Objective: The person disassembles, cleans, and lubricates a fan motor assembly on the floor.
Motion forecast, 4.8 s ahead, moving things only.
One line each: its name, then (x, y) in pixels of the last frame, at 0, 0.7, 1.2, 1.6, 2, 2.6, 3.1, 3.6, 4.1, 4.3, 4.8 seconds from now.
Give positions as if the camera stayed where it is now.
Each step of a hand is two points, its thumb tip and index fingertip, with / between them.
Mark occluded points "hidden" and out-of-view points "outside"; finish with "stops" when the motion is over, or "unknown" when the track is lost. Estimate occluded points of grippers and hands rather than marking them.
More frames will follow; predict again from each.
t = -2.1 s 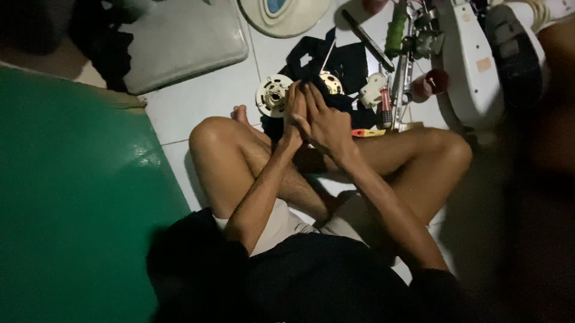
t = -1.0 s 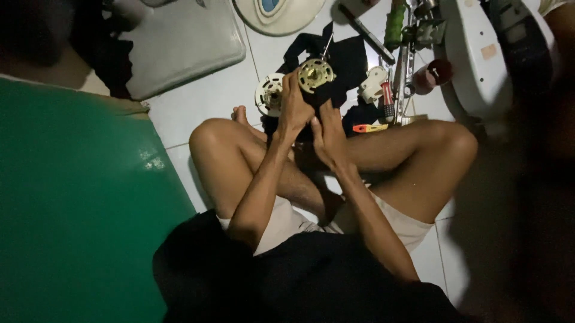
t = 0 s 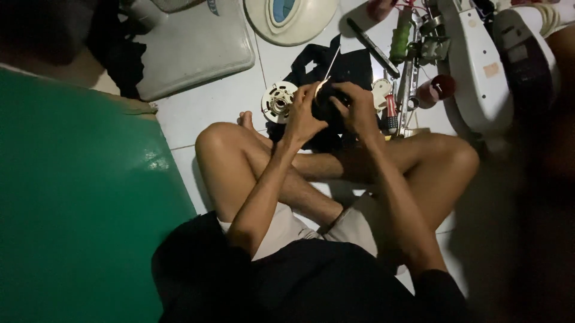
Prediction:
brass-colored fan motor with shaft: (322, 93) (332, 97) (338, 103) (342, 103) (339, 108) (335, 113) (335, 108) (335, 103) (346, 96) (351, 98) (351, 98)
black wiping rag: (331, 100) (328, 98) (325, 88) (337, 92) (339, 93) (331, 94) (338, 102) (341, 79) (343, 106) (324, 121) (324, 91)
left hand: (325, 122)/(318, 81) (324, 123)/(325, 93) (327, 99)/(323, 90) (320, 96)/(319, 95) (326, 98)/(327, 73) (326, 101)/(323, 94) (332, 118)/(329, 100) (313, 99)/(315, 87) (335, 119)/(335, 85) (309, 125)/(317, 112) (288, 111)/(282, 90)
right hand: (327, 99)/(329, 84) (330, 99)/(330, 88) (334, 109)/(333, 81) (342, 98)/(343, 80) (335, 100)/(347, 89) (332, 99)/(330, 89) (347, 100)/(342, 89) (350, 78)/(350, 73) (337, 105)/(338, 97) (334, 126)/(342, 120) (331, 106)/(325, 78)

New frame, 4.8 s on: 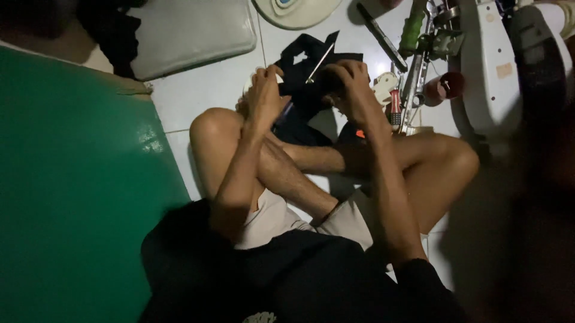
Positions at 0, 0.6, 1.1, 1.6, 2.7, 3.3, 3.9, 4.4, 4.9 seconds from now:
brass-colored fan motor with shaft: (331, 92) (331, 92) (331, 92) (331, 92) (320, 77) (336, 49) stops
black wiping rag: (325, 81) (320, 69) (316, 72) (386, 49) (363, 61) (324, 82) (378, 60) (373, 75) (362, 70)
left hand: (288, 100)/(283, 77) (319, 86)/(315, 76) (292, 63)/(294, 56) (273, 58)/(277, 49) (301, 70)/(307, 61) (282, 52)/(318, 36) (260, 81)/(297, 61) (327, 82)/(343, 69) (317, 65)/(358, 54)
right hand: (331, 97)/(327, 67) (324, 94)/(322, 75) (323, 86)/(324, 78) (400, 57)/(386, 71) (369, 62)/(363, 71) (335, 107)/(337, 99) (358, 88)/(387, 55) (352, 56)/(356, 60) (346, 67)/(346, 69)

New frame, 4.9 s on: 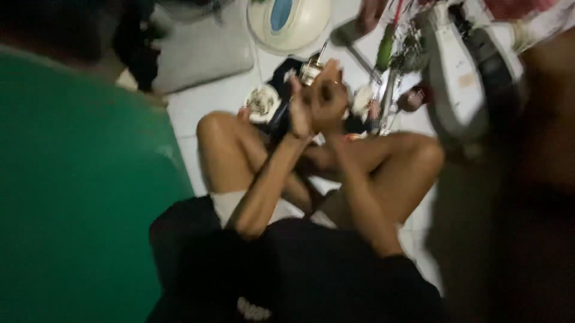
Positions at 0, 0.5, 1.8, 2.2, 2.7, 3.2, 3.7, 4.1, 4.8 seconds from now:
black wiping rag: (327, 93) (340, 104) (359, 71) (327, 93) (331, 26) (279, 63) (364, 29) (283, 76) (270, 86)
left hand: (292, 92)/(328, 82) (323, 98)/(328, 90) (343, 54)/(348, 54) (307, 45)/(339, 56) (275, 14)/(326, 30) (246, 3)/(313, 11) (263, 29)/(327, 46) (268, 28)/(318, 34) (252, 21)/(301, 24)
right hand: (313, 92)/(314, 94) (329, 107)/(341, 86) (360, 78)/(369, 62) (336, 95)/(338, 81) (306, 27)/(319, 23) (270, 53)/(277, 55) (350, 15)/(351, 26) (292, 66)/(302, 48) (254, 81)/(265, 85)

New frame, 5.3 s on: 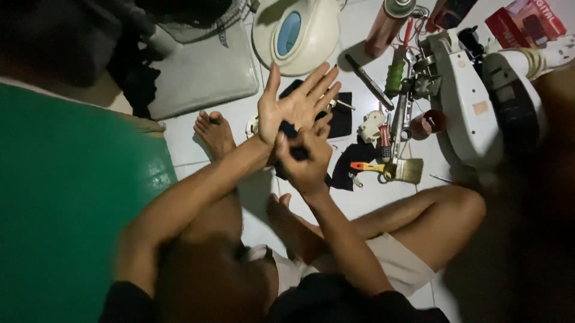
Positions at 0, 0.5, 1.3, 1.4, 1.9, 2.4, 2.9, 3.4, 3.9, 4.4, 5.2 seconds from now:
black wiping rag: (291, 142) (308, 122) (276, 148) (303, 123) (335, 119) (331, 143) (331, 134) (331, 128) (346, 110) (325, 135) (327, 143)
left hand: (272, 65)/(330, 62) (282, 72)/(337, 77) (259, 70)/(306, 51) (268, 78)/(317, 54) (317, 110)/(336, 59) (330, 123)/(344, 81) (319, 113)/(332, 74) (328, 125)/(332, 71) (338, 158)/(345, 99) (316, 153)/(324, 142) (333, 150)/(343, 152)
right hand: (282, 130)/(292, 146) (301, 109)/(307, 122) (276, 134)/(287, 151) (306, 107)/(313, 121) (353, 106)/(334, 108) (319, 144)/(315, 132) (312, 135)/(321, 127) (326, 116)/(327, 109) (342, 96)/(336, 103) (315, 123)/(320, 122) (329, 124)/(323, 121)

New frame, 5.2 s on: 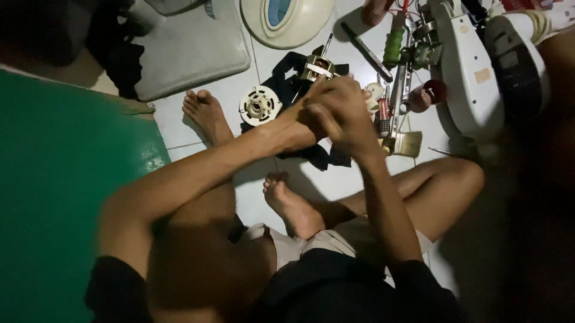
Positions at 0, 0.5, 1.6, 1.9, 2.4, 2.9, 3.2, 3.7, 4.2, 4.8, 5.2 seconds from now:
black wiping rag: (319, 115) (370, 99) (311, 130) (299, 133) (297, 140) stops
white round slotted motor cover: (260, 106) (260, 106) (260, 106) (264, 98) (261, 90) (289, 120) (289, 112) (292, 120) (297, 120) (293, 123) (292, 126)
small metal retaining ring: (259, 107) hidden hidden hidden (260, 100) (291, 127) (290, 123) (295, 128) (311, 135) stops
left hand: (328, 127)/(339, 128) (315, 87)/(325, 59) (279, 100)/(274, 65) (262, 132)/(261, 84) (270, 114)/(255, 80) (290, 138)/(286, 112) (294, 131)/(287, 113) (296, 113)/(289, 116) (324, 71)/(304, 51) (315, 105)/(302, 69) (317, 114)/(321, 72)
right hand: (323, 98)/(317, 95) (389, 68)/(375, 74) (308, 132)/(317, 123) (297, 146)/(305, 120) (293, 147)/(300, 129) (309, 131)/(308, 126) (298, 134)/(314, 114) (295, 137)/(303, 128) (301, 140)/(305, 130) (298, 143)/(300, 133) (300, 145)/(298, 136)

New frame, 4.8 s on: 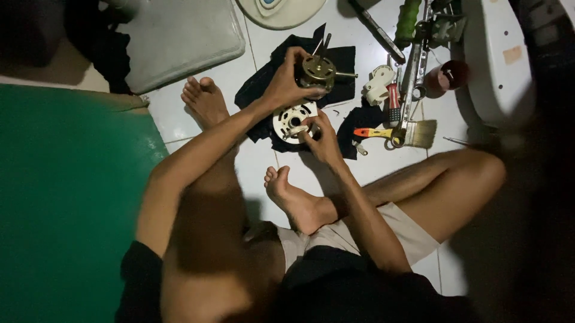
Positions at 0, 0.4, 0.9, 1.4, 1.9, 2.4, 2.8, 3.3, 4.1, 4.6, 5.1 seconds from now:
brass-colored fan motor with shaft: (317, 74) (327, 87) (332, 90) (338, 89) (313, 73) (303, 78) (299, 75) stops
white round slotted motor cover: (295, 122) (293, 124) (293, 124) (297, 125) (295, 122) (305, 125) (305, 125) (313, 122) (325, 102) (321, 101) (318, 102)
small metal retaining ring: (314, 132) (313, 135) (313, 134) (316, 134) (317, 131) (324, 115) (346, 89) stops
left hand: (320, 95)/(306, 56) (323, 105)/(327, 59) (328, 109)/(341, 64) (358, 78)/(355, 76) (310, 66)/(313, 59) (307, 71)/(306, 62) (305, 70)/(304, 59) (301, 66)/(300, 57) (301, 68)/(301, 60) (319, 81)/(310, 55) (319, 79)/(311, 64)
right hand: (302, 136)/(304, 125) (304, 138)/(302, 129) (304, 137)/(306, 130) (307, 136)/(306, 126) (306, 138)/(306, 126) (329, 115)/(334, 109) (331, 113)/(340, 107) (333, 124)/(331, 120) (345, 108)/(348, 106) (341, 110)/(344, 105) (338, 111)/(340, 105)

